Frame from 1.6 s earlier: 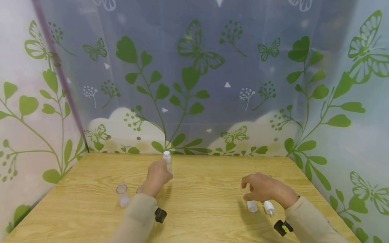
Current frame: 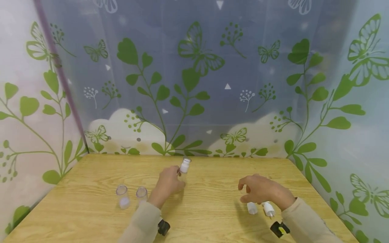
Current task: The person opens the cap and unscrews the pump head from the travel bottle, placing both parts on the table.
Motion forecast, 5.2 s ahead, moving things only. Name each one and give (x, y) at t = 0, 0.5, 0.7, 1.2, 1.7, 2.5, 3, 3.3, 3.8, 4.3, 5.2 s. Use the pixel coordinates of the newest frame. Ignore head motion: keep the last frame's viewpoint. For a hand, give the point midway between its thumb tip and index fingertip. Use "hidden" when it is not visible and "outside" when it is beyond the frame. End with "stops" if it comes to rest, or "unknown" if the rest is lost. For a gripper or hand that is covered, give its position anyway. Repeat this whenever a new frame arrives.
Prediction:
clear travel bottle body: (181, 177) (184, 179) (183, 181) (184, 190) (184, 200) (182, 207) (183, 209) (184, 211) (185, 212) (187, 212) (188, 214)
clear plastic cap: (185, 164) (190, 166) (192, 168) (196, 179) (198, 192) (197, 199) (198, 203) (199, 204) (200, 206) (202, 206) (204, 207)
white pump head: (185, 166) (188, 168) (191, 171) (194, 181) (195, 193) (194, 201) (195, 204) (196, 206) (198, 207) stops
left hand: (182, 178) (183, 180) (185, 182) (187, 192) (185, 201) (183, 207) (184, 209) (184, 210) (185, 211) (188, 212) (191, 213)
right hand: (237, 193) (235, 191) (234, 190) (231, 191) (225, 192) (213, 196) (210, 197) (208, 198) (204, 199) (201, 202) (199, 205)

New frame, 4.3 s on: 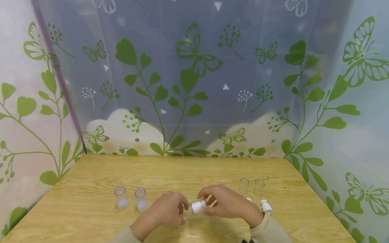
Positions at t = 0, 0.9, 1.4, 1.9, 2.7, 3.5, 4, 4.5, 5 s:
clear travel bottle body: (185, 212) (187, 214) (187, 216) (187, 216) (186, 215) (184, 215) (179, 216) (176, 210) (175, 209)
clear plastic cap: (201, 205) (202, 207) (202, 210) (202, 211) (201, 209) (200, 209) (207, 203) (208, 208) (210, 205)
white pump head: (198, 207) (199, 208) (199, 211) (199, 211) (198, 210) (197, 210) (192, 209) (187, 204) (187, 205)
left hand: (187, 212) (190, 213) (189, 215) (189, 216) (187, 215) (185, 215) (180, 214) (177, 209) (176, 209)
right hand: (200, 201) (198, 204) (198, 209) (198, 210) (197, 207) (196, 208) (206, 201) (206, 206) (208, 202)

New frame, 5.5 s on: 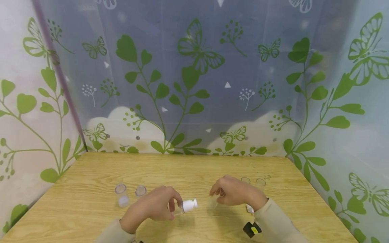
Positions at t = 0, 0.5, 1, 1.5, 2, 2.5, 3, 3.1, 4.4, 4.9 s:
clear plastic cap: (213, 202) (218, 198) (221, 192) (223, 189) (225, 186) (226, 184) (226, 185) (226, 185) hidden (228, 182)
right hand: (212, 195) (217, 194) (220, 190) (221, 188) (223, 186) (223, 184) (223, 183) (223, 183) (197, 187) (194, 195)

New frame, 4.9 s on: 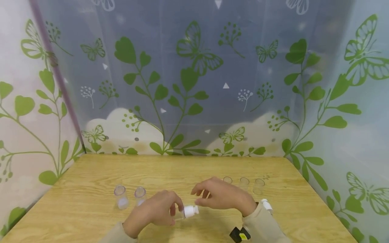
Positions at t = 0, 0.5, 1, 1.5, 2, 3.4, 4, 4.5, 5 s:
white pump head: (190, 211) (190, 211) (191, 211) (192, 209) (193, 209) (193, 205) stops
left hand: (178, 213) (178, 214) (179, 214) (182, 213) (184, 214) (184, 209) stops
right hand: (193, 195) (194, 198) (192, 200) (192, 201) (190, 206) (190, 203) (189, 203) (189, 201) (188, 196)

